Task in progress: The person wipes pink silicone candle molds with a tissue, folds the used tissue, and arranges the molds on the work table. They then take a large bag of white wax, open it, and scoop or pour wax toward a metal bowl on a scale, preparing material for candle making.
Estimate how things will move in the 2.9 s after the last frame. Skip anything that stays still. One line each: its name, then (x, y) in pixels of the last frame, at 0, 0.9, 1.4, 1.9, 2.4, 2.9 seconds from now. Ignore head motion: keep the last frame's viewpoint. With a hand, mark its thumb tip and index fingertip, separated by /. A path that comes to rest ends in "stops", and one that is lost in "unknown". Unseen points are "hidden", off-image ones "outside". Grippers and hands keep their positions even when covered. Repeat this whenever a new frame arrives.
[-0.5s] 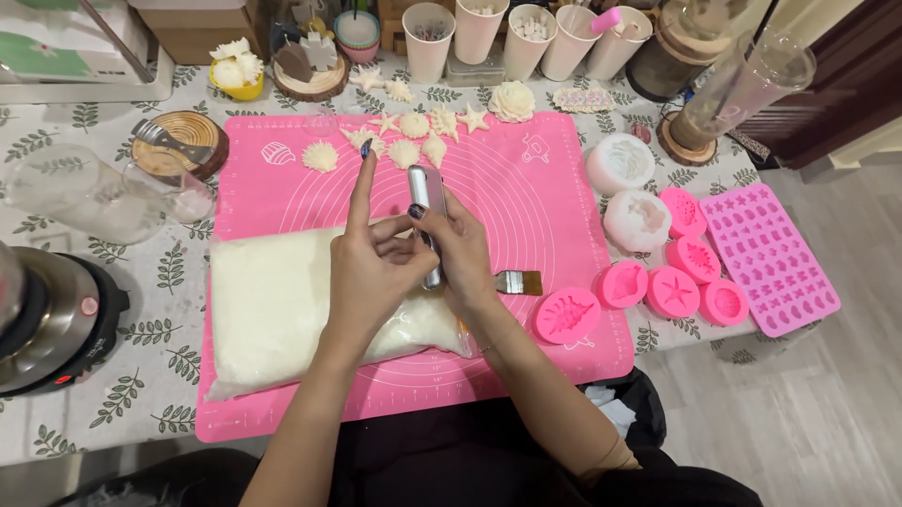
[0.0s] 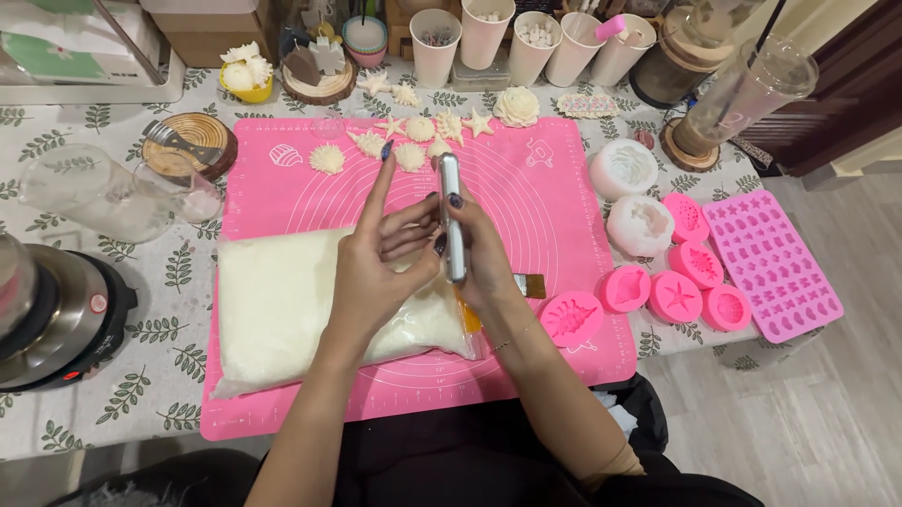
small silver digital pocket scale: (452, 218) (471, 226) (504, 215) (531, 190) (530, 198) (528, 188)
clear plastic scale cover: (443, 218) (421, 236) (442, 214) (486, 198) stops
left hand: (440, 246)/(387, 155) (407, 242)/(352, 158) (413, 222)/(405, 164) (468, 192)/(467, 171) (478, 199)/(460, 154) (333, 208)/(318, 183)
right hand: (453, 201)/(434, 166) (499, 197)/(436, 188) (537, 198)/(495, 196) (519, 221)/(560, 188) (512, 237)/(562, 197) (490, 226)/(497, 184)

